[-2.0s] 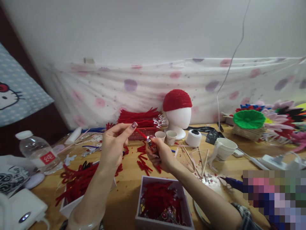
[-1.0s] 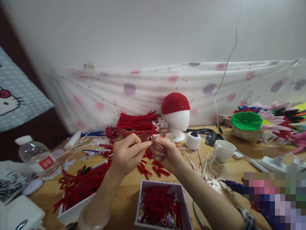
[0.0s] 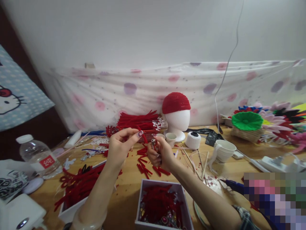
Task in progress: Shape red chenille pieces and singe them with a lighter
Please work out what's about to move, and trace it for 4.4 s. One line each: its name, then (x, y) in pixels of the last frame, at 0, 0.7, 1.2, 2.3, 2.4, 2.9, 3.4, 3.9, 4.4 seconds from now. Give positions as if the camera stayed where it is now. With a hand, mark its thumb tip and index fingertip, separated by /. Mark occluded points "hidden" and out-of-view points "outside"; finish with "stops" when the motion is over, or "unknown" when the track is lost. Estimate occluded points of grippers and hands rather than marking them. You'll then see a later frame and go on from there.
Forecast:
red lighter: (155, 145) (150, 150) (157, 144) (158, 141) (159, 140) (161, 139) (160, 141) (158, 141) (152, 148)
left hand: (142, 133)/(139, 133) (141, 131)/(139, 132) (140, 131)/(139, 131) (145, 131)/(141, 125) (146, 133)/(144, 132) (145, 134)/(144, 136) (146, 133)/(145, 134) (143, 130)/(139, 132) (141, 129)/(135, 129)
right hand: (152, 134)/(156, 152) (146, 141)/(151, 157) (154, 130)/(158, 148) (141, 146)/(146, 147) (142, 145)/(147, 146) (145, 142)/(150, 147) (145, 140)/(149, 148) (144, 142)/(149, 150) (148, 140)/(152, 154)

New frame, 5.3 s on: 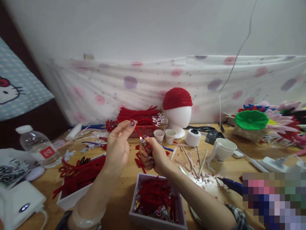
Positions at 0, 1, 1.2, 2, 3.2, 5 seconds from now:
red lighter: (146, 147) (165, 133) (164, 134) (154, 142) (160, 135) (158, 167)
short red chenille piece: (138, 131) (149, 129) (146, 131) (142, 132) (138, 130) hidden
left hand: (136, 123)/(132, 122) (145, 136)/(148, 130) (147, 137)/(147, 133) (142, 129)/(136, 125) (136, 126)/(134, 124) unknown
right hand: (142, 140)/(145, 152) (146, 135)/(147, 138) (144, 137)/(147, 141) (150, 134)/(153, 146) (158, 121)/(160, 140) (160, 177)/(167, 174)

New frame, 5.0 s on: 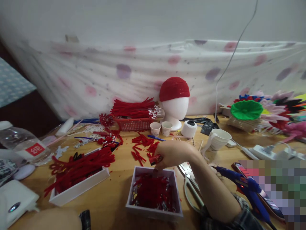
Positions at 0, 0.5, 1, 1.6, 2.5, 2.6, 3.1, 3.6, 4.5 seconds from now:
red lighter: (154, 160) (164, 145) (165, 142) (163, 134) (161, 121) (161, 120) (172, 112) (167, 119) (163, 122)
small bunch of red chenille pieces: (138, 155) (138, 155) (139, 154) (140, 154) (147, 127) (146, 125) (126, 111) (133, 120) (133, 118)
right hand: (156, 170)/(163, 166) (167, 152)/(166, 149) (165, 150)/(167, 146) (163, 141)/(165, 142) unknown

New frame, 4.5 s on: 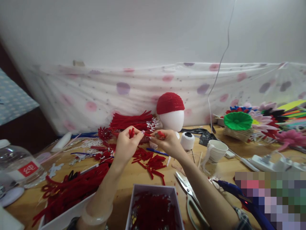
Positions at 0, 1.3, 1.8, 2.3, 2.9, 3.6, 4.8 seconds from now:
red lighter: (161, 135) (158, 137) (151, 142) (148, 144) (155, 139) (162, 133) (149, 144)
small bunch of red chenille pieces: (132, 133) (123, 133) (122, 133) (122, 134) (123, 136) (132, 135) (124, 134)
left hand: (142, 131)/(137, 137) (138, 126)/(137, 128) (136, 125)/(136, 128) (137, 126)/(136, 128) (137, 128)/(138, 127) (149, 135)/(146, 132) (144, 130)/(139, 132)
right hand: (149, 138)/(149, 141) (153, 128)/(152, 145) (148, 137)/(150, 146) (146, 137)/(149, 148) (152, 126)/(150, 140) (148, 133)/(147, 137) (145, 138)/(149, 149)

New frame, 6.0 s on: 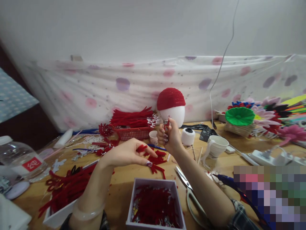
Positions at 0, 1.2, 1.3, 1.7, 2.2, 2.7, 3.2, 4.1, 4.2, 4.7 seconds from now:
red lighter: (166, 127) (158, 131) (157, 131) (150, 140) (148, 142) (156, 133) (160, 130) (154, 137) (152, 138) (149, 141)
small bunch of red chenille pieces: (142, 149) (126, 128) (124, 128) (122, 129) (122, 129) (120, 130) (132, 141) (122, 129) stops
left hand: (152, 166)/(156, 160) (144, 123)/(138, 127) (142, 122)/(136, 126) (138, 121)/(135, 124) (138, 120)/(136, 124) (137, 122)/(136, 123) (144, 134)/(150, 135) (143, 127)/(137, 127) stops
right hand: (167, 113)/(165, 132) (144, 133)/(144, 134) (144, 133)/(143, 136) (147, 133)/(149, 145) (145, 134)/(148, 147) (156, 119)/(152, 139) (150, 128)/(152, 135) (151, 127)/(154, 141) (149, 131)/(151, 143) (145, 133)/(148, 145)

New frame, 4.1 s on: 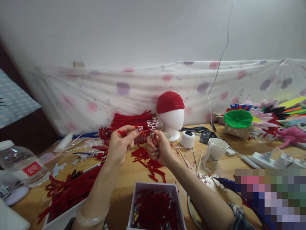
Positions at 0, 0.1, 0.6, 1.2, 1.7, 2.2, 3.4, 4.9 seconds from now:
red lighter: (154, 140) (152, 141) (150, 144) (162, 133) (170, 127) (171, 124) (160, 132) (154, 140)
small bunch of red chenille pieces: (122, 132) (122, 133) (122, 133) (123, 133) hidden hidden (142, 145) (117, 133)
short red chenille piece: hidden hidden hidden hidden hidden hidden (148, 138) (142, 133)
left hand: (144, 130)/(138, 131) (144, 129)/(137, 130) (143, 129)/(137, 130) (144, 136)/(139, 137) (152, 169)/(154, 169) (148, 172)/(149, 174) (151, 149)/(153, 147) (136, 127)/(133, 132)
right hand: (151, 130)/(154, 144) (149, 134)/(151, 146) (145, 136)/(149, 148) (161, 118)/(161, 138) (170, 112)/(168, 129) (174, 107)/(171, 129) (146, 138)/(149, 138) (150, 132)/(154, 146)

